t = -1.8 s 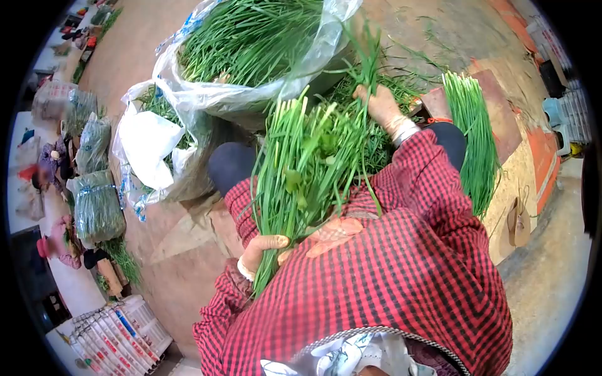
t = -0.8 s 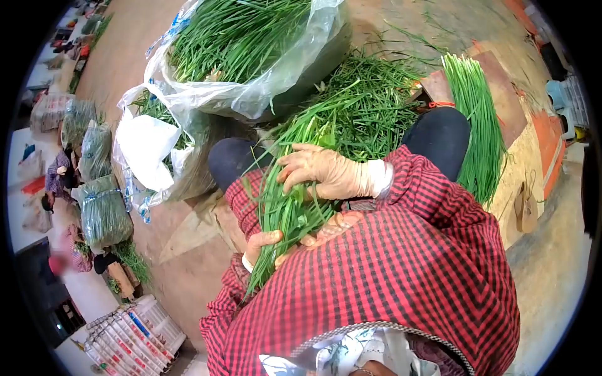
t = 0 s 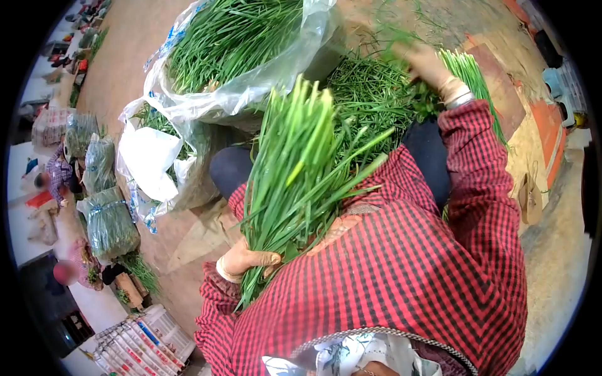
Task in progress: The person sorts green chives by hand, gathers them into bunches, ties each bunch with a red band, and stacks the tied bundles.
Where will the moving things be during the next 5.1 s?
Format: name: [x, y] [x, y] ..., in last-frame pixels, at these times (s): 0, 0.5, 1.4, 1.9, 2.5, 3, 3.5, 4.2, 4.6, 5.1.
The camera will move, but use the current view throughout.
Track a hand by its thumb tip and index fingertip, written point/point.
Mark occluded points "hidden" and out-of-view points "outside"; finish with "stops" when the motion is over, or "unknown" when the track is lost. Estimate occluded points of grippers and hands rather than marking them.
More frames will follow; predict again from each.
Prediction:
bunch of green chives: [290, 174] [296, 171] [281, 175] [283, 191] [295, 191] [303, 194] [300, 189] [310, 138] [288, 119] [267, 149]
left hand: [278, 259]/[283, 239] [275, 254]/[275, 234] [243, 238]/[242, 194] [230, 240]/[238, 196] [237, 240]/[253, 204] [246, 235]/[266, 201] [251, 227]/[273, 195] [258, 208]/[273, 176] [258, 202]/[241, 180] [266, 219]/[265, 202]
right hand: [389, 52]/[390, 49] [334, 115]/[327, 116] [376, 74]/[379, 66] [324, 169]/[319, 160] [326, 126]/[321, 114] [346, 145]/[357, 139] [343, 123]/[342, 116] [214, 194]/[204, 184] [239, 187]/[229, 173] [332, 96]/[326, 86]

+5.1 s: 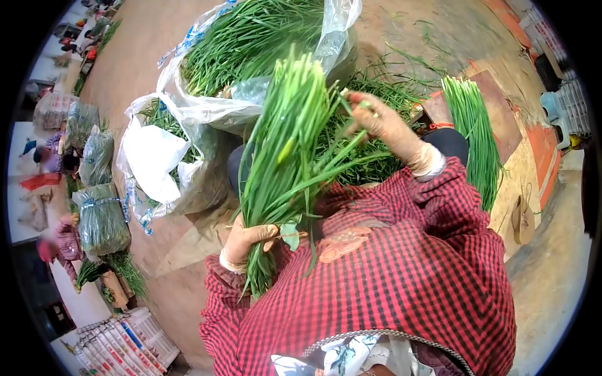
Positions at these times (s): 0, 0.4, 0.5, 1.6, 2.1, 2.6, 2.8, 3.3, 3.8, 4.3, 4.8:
bunch of green chives: [282, 160] [290, 170] [292, 167] [298, 169] [313, 179] [281, 154] [292, 154] [283, 143] [333, 119] [395, 104] [399, 102]
left hand: [276, 228]/[276, 211] [284, 238]/[289, 222] [286, 238]/[291, 219] [286, 249]/[294, 228] [287, 249]/[297, 228] [267, 243]/[273, 219] [276, 248]/[281, 222] [263, 232]/[269, 209] [329, 204]/[325, 173] [402, 186]/[383, 155] [308, 70]/[305, 58]
right hand: [355, 114]/[345, 104] [376, 72]/[370, 69] [350, 97]/[348, 85] [336, 123]/[348, 110] [376, 110]/[378, 104] [371, 103]/[367, 68] [354, 114]/[357, 102] [413, 72]/[401, 67] [373, 157]/[333, 156] [398, 116]/[385, 100] [414, 140]/[401, 103]

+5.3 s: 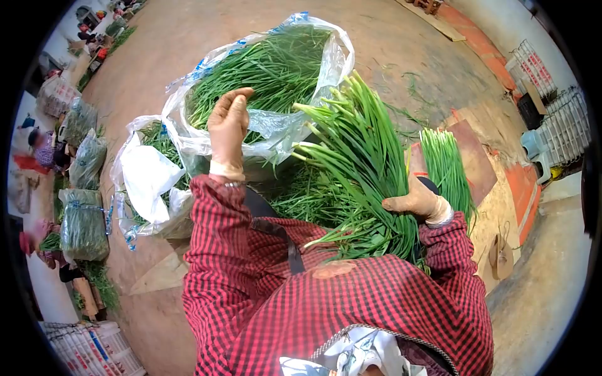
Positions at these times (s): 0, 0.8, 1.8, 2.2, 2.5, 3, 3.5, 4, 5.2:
bunch of green chives: [367, 164] [366, 174] [365, 174] [371, 172] [367, 175] [361, 183] [362, 182] [364, 184] [339, 179]
left hand: [245, 97]/[251, 89] [333, 139]/[323, 121] [313, 131]/[304, 124] [333, 145]/[326, 138] [330, 130]/[328, 126] [322, 153]/[322, 152] [273, 121]/[266, 118] [328, 150]/[325, 152] [309, 136]/[320, 117]
right hand: [384, 203]/[374, 169] [375, 206]/[365, 184] [380, 207]/[369, 184] [381, 204]/[372, 182] [376, 210]/[367, 185] [378, 218]/[368, 194] [377, 213]/[369, 190] [377, 213]/[369, 189] [350, 220]/[362, 173]

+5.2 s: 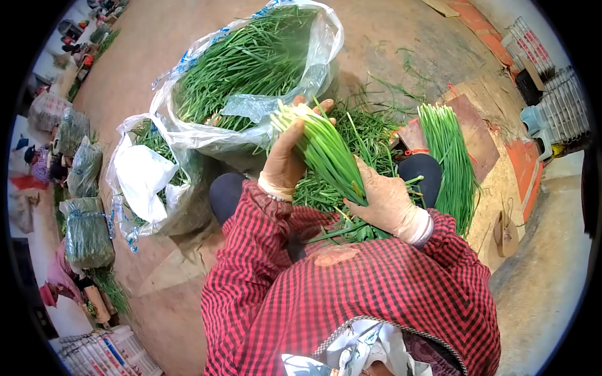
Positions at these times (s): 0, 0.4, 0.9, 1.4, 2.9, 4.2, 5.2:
bunch of green chives: [334, 162] [330, 148] [340, 176] [349, 183] [251, 148] [255, 161] [250, 170]
left hand: [298, 118]/[309, 97] [307, 110]/[308, 68] [357, 146]/[361, 108] [370, 167]/[377, 139] [174, 124]/[174, 95] [189, 146]/[189, 109] [184, 170]/[177, 142]
right hand: [349, 203]/[359, 153] [339, 184]/[350, 131] [337, 123]/[336, 45] [342, 138]/[320, 118] [284, 189]/[281, 181] [289, 181]/[291, 174] [280, 194]/[282, 196]

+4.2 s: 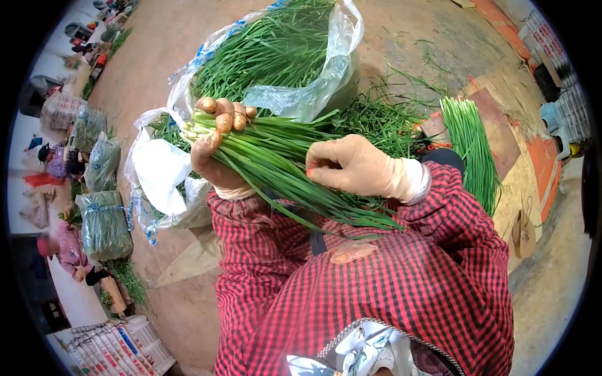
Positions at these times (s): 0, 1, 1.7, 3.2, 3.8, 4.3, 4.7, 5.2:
bunch of green chives: [277, 155] [272, 164] [265, 182] [485, 143] [535, 174] [551, 190] [528, 169] [527, 167]
left hand: [209, 140]/[208, 102] [204, 165]/[195, 136] [173, 191]/[165, 169] [471, 94]/[457, 32] [388, 133]/[390, 130] [423, 131]/[425, 131] [464, 149]/[464, 146] [453, 165]/[456, 165]
right hand: [313, 175]/[315, 167] [303, 188]/[305, 190] [360, 154]/[352, 143] [435, 101]/[427, 75] [580, 177]/[576, 151] [561, 167]/[556, 159] [574, 179]/[571, 153] [570, 195]/[570, 160]

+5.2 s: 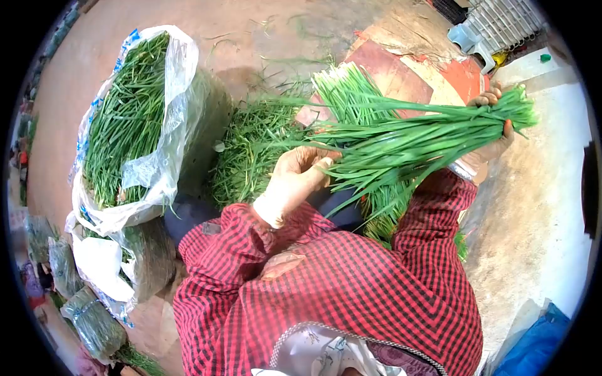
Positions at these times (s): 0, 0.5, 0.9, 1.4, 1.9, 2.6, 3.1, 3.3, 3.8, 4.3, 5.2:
bunch of green chives: [423, 139] [421, 158] [427, 161] [423, 120] [391, 95] [397, 92] [397, 92] [397, 92] [397, 92] hidden hidden
left hand: [330, 162]/[336, 158] [342, 169]/[341, 160] [349, 175]/[353, 170] [310, 135]/[314, 134] [292, 111]/[286, 106] [371, 89]/[376, 80] [387, 106]/[384, 80] [385, 107]/[383, 81] [382, 107]/[379, 91] [380, 106]/[376, 90] [381, 114]/[372, 104]
right hand: [510, 130]/[499, 86] [518, 150]/[508, 88] [510, 144]/[499, 90] [407, 103]/[408, 87] [382, 75]/[371, 80] [374, 86]/[379, 90] [374, 92]/[370, 87] [376, 91]/[372, 88] [357, 63]/[357, 68] [349, 64]/[349, 67] [395, 90]/[399, 93]

